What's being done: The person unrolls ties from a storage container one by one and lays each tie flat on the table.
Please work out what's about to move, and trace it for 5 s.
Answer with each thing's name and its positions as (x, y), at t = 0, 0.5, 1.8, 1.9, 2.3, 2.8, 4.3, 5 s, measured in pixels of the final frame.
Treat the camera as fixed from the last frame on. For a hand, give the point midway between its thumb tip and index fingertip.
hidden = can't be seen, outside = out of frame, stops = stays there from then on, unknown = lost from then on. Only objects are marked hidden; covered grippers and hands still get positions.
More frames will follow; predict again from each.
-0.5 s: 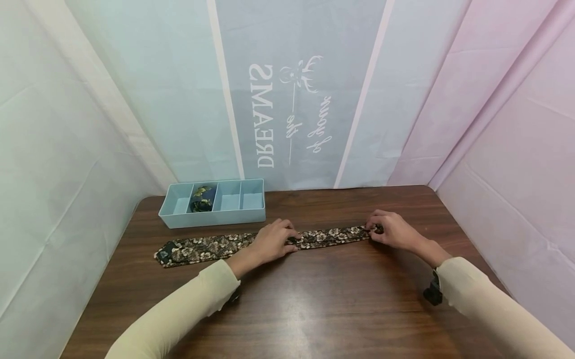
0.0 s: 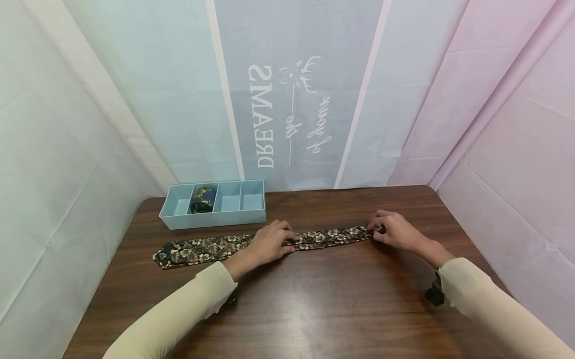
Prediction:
left hand: (302, 247) (299, 247) (292, 250) (291, 250) (291, 249) (292, 249) (279, 250) (224, 247)
right hand: (377, 233) (381, 232) (392, 231) (393, 230) (394, 230) (396, 229) (400, 224) (400, 224)

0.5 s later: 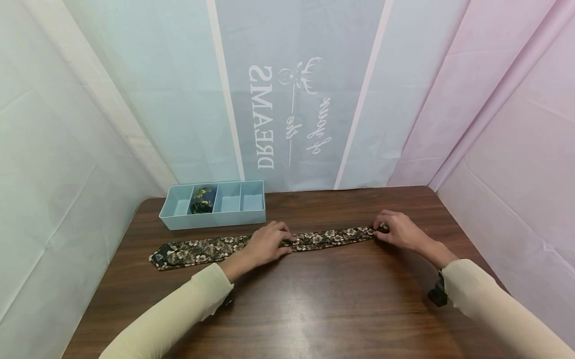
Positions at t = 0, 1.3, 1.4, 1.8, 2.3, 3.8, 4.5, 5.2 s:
left hand: (299, 248) (292, 251) (291, 251) (291, 250) (292, 250) (279, 251) (224, 247) (181, 251)
right hand: (381, 233) (392, 231) (392, 231) (394, 231) (395, 230) (400, 224) stops

